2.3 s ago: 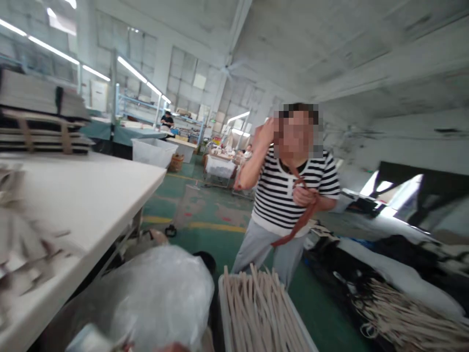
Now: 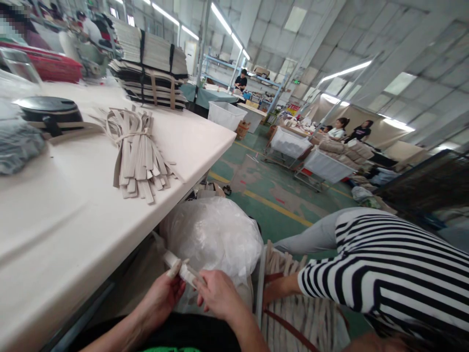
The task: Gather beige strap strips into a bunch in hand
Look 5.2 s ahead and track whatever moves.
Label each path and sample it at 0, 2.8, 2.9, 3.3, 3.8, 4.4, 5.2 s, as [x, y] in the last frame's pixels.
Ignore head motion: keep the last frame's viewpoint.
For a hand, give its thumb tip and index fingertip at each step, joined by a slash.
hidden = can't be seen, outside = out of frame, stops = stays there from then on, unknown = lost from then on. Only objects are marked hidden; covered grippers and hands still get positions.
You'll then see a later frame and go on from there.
beige strap strip: [183, 271] [187, 284] [187, 284] [215, 316] [233, 306] [221, 264] [220, 266]
right hand: [196, 279]/[196, 294] [188, 288]/[182, 273] [187, 287]/[181, 275] [272, 332]/[250, 337] [235, 252]/[229, 252] [235, 243]/[229, 239] [257, 248]/[248, 249]

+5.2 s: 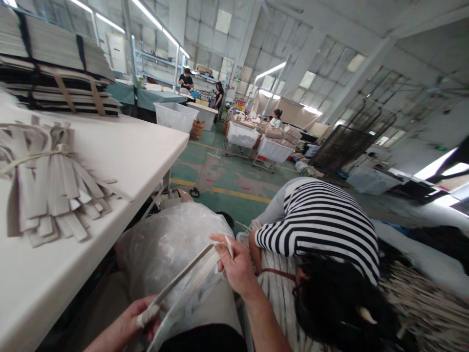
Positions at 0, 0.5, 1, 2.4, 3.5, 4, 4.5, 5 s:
beige strap strip: [183, 277] [191, 345] [215, 316] [245, 200] outside stops
right hand: [217, 245]/[211, 247] [241, 338]/outside outside [257, 194]/[252, 194] outside unknown

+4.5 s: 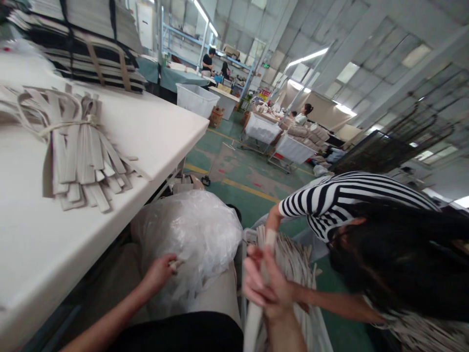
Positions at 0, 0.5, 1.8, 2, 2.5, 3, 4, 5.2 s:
bunch of beige strap strips: hidden [203, 237] [170, 267] [173, 301] [198, 241] [189, 228] [211, 246] [152, 265]
left hand: [183, 263]/[179, 270] [189, 272]/[183, 278] [174, 242]/[176, 247] [165, 225]/[169, 230] [175, 229]/[183, 230] [181, 258]/[187, 256] [180, 249]/[175, 256] [150, 266]/[154, 260]

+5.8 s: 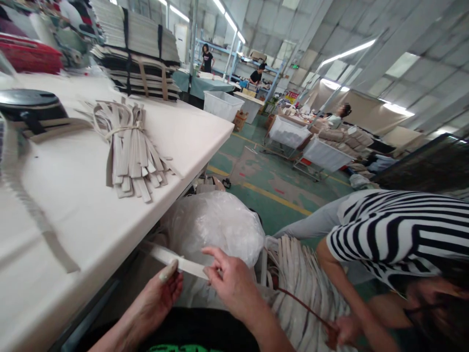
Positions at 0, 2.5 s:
bunch of beige strap strips: [187, 266] [230, 320]
left hand: [177, 266]/[178, 266] [175, 247]/[179, 239]
right hand: [204, 270]/[197, 253] [325, 296]/[300, 300]

